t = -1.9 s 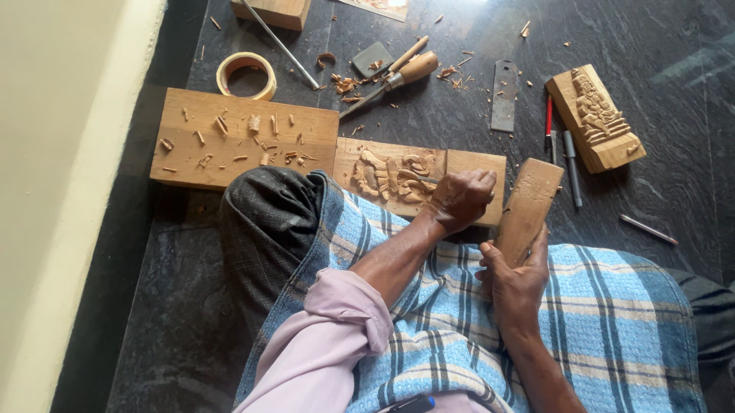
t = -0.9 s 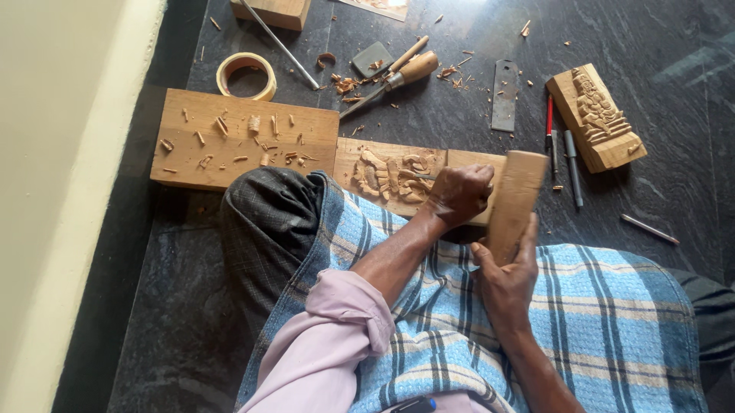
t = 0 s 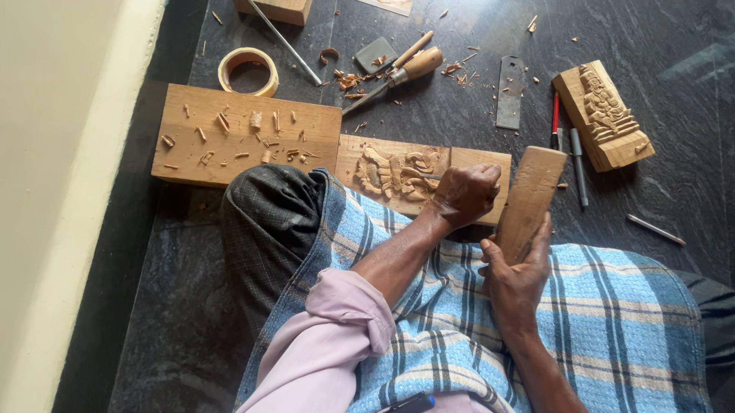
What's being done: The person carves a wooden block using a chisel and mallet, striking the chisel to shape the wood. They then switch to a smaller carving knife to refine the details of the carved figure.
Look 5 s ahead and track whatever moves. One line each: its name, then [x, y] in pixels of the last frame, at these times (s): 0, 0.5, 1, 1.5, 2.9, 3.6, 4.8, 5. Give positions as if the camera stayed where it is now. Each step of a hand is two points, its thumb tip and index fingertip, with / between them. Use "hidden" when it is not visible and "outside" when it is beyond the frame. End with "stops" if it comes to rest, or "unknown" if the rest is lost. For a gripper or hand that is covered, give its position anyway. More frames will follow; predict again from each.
flat wooden mallet: [529, 203] [516, 205] [524, 202] [515, 203] [531, 196] [513, 197] [537, 198] [533, 197]
left hand: [490, 183]/[488, 181] [487, 183]/[485, 183] [487, 179]/[486, 181] [484, 177]/[484, 180] [486, 175]/[484, 177] [484, 171]/[483, 172] [491, 181]/[495, 167] [492, 180]/[497, 164]
right hand: [488, 244]/[547, 214] [478, 244]/[535, 211] [484, 244]/[545, 213] [477, 242]/[538, 206] [489, 237]/[553, 203] [478, 235]/[540, 195] [494, 238]/[558, 208] [491, 241]/[556, 210]

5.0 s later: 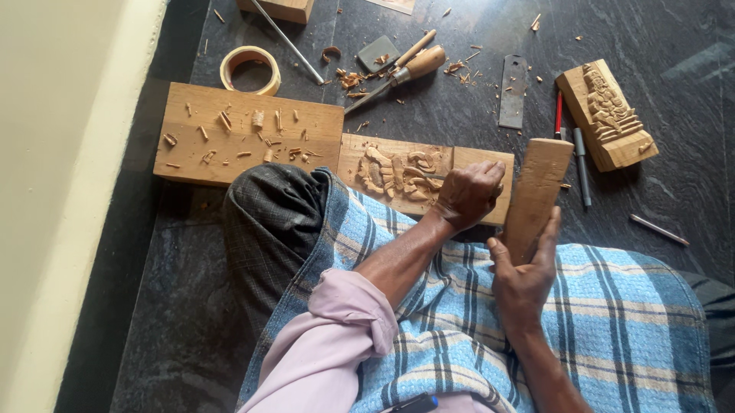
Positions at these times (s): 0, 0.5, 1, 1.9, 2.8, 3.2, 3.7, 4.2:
flat wooden mallet: [536, 197] [520, 201] [523, 199] [538, 193] [526, 194] [536, 192] [528, 194] [515, 193]
left hand: [495, 180]/[499, 164] [492, 180]/[498, 161] [493, 178]/[498, 160] [492, 174]/[496, 166] [486, 168]/[490, 153] [494, 173]/[498, 156] [490, 172]/[494, 154] [486, 167]/[491, 151]
right hand: [494, 241]/[559, 211] [483, 240]/[546, 204] [485, 241]/[546, 209] [496, 234]/[561, 202] [490, 237]/[550, 200] [493, 238]/[557, 203] [488, 240]/[549, 206] [484, 239]/[537, 198]

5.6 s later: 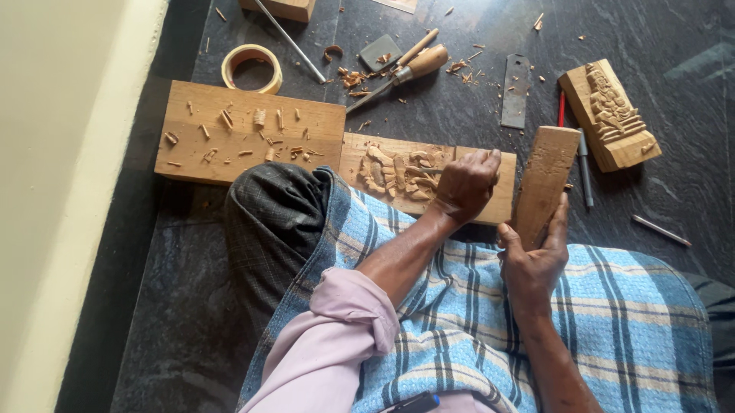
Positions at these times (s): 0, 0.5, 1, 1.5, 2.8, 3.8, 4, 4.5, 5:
flat wooden mallet: [544, 187] [511, 193] [547, 187] [509, 191] [519, 186] [521, 185] [511, 187] [571, 190] [561, 189]
small dark-handled chisel: [446, 171] [439, 169] [445, 170] [440, 168] [442, 172] [438, 172] [437, 171] [482, 190] [458, 180]
left hand: [492, 166]/[494, 154] [483, 163]/[485, 150] [493, 163]/[496, 151] [484, 162]/[482, 160] [487, 165]/[484, 176] [487, 162]/[482, 174] [486, 162]/[482, 172] [525, 190]/[516, 192] [516, 175]/[501, 182]
right hand: [504, 228]/[564, 195] [482, 232]/[536, 189] [508, 227]/[568, 194] [482, 235]/[536, 192] [488, 228]/[544, 188] [490, 231]/[547, 188] [485, 232]/[538, 190] [528, 221]/[581, 190] [522, 227]/[577, 194]

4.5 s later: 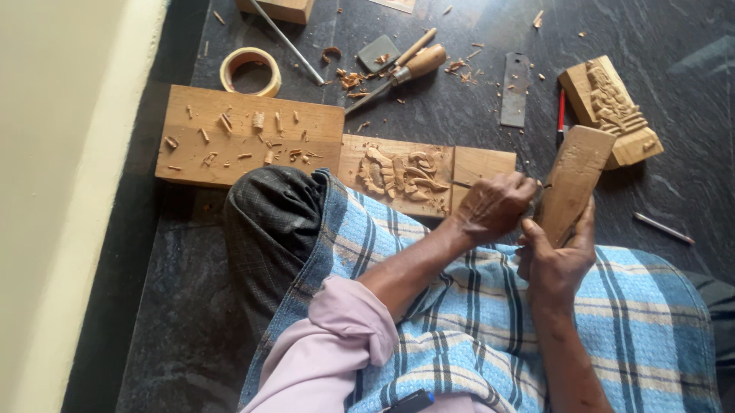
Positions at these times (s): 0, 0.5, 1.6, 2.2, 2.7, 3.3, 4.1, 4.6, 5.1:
flat wooden mallet: [571, 188] [561, 188] [551, 198] [536, 203] [523, 183] [513, 165] [504, 154] [532, 156] [528, 144]
small dark-handled chisel: [482, 189] [457, 179] [420, 95] [401, 123] [368, 134] [398, 127] [403, 125] [362, 133] [383, 162]
left hand: [525, 189]/[516, 191] [516, 174]/[501, 181] [433, 100]/[436, 76] [419, 133]/[415, 131] [382, 129]/[383, 125] [414, 138]/[413, 133] [419, 141]/[418, 135] [377, 144]/[384, 136] [386, 186]/[375, 174]
right hand: [528, 221]/[582, 188] [522, 226]/[578, 192] [515, 235]/[568, 199] [511, 235]/[554, 203] [495, 211]/[511, 202] [489, 195]/[508, 188] [481, 186]/[508, 174] [501, 185]/[530, 186] [504, 180]/[541, 166]

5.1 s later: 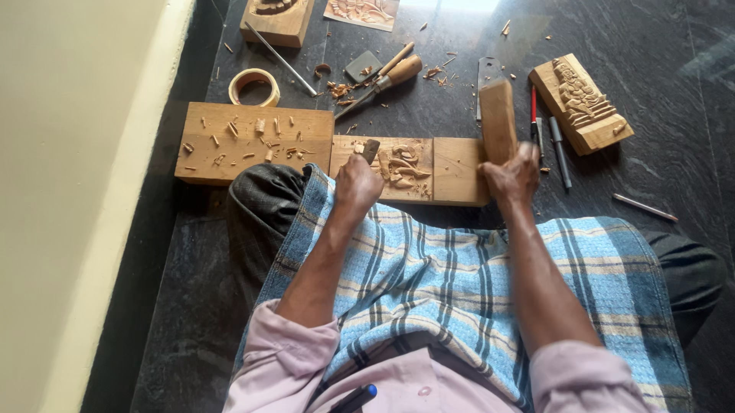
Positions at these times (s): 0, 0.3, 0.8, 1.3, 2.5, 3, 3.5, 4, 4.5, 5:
flat wooden mallet: [500, 130] [461, 113] [490, 152] [473, 167] [515, 153] [558, 151] [548, 138] [545, 139] [534, 140] [496, 164]
small dark-handled chisel: [367, 156] [374, 159] [389, 149] [388, 119] [397, 158] [376, 121] [456, 106] [400, 91] [377, 91] [366, 112]
wooden block with partly carved figure: [411, 170] [411, 166] [422, 171] [421, 153] [414, 153] [397, 165] stops
left hand: [371, 177]/[362, 168] [370, 183]/[361, 170] [388, 169]/[382, 166] [386, 139]/[387, 134] [382, 171]/[399, 133] [374, 111]/[385, 112] [462, 109]/[469, 100] [416, 94]/[416, 81] [381, 74]/[385, 73] [370, 110]/[362, 102]
right hand: [482, 165]/[515, 148] [467, 149]/[483, 130] [503, 188]/[516, 174] [465, 199]/[471, 207] [490, 174]/[493, 175] [525, 176]/[530, 172] [512, 154]/[517, 151] [513, 153]/[513, 151] [502, 155]/[507, 152] [483, 194]/[502, 186]

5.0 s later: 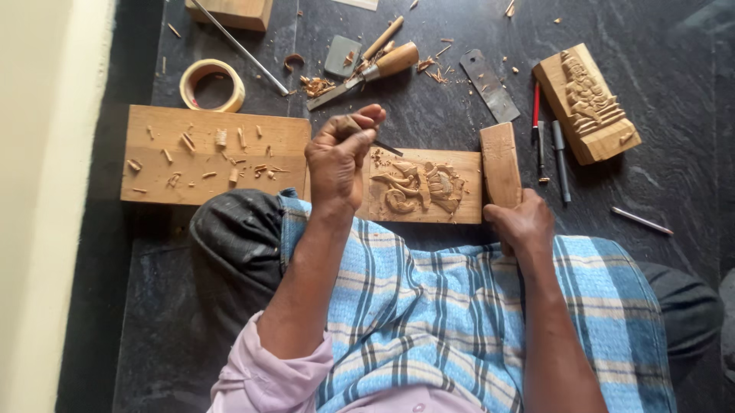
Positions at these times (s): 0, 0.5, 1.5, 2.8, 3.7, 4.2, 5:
flat wooden mallet: [502, 172] [525, 174] [533, 174] stops
small dark-handled chisel: [367, 137] [523, 199] [492, 202] [444, 209] [443, 207] [448, 209] [442, 212]
wooden block with partly carved figure: [396, 185] [396, 185] [439, 167] [425, 181] [443, 183] stops
left hand: [371, 132]/[363, 125] [514, 241]/[552, 225] [465, 218]/[393, 159] [411, 142]/[391, 118] [425, 137]/[397, 126] [428, 140]/[401, 127] [425, 142]/[405, 122]
right hand: [491, 216]/[511, 206] [518, 200]/[500, 194] [481, 198]/[493, 186] [448, 224]/[442, 202] [444, 221]/[442, 200] [443, 217]/[447, 204] [439, 226]/[444, 212]

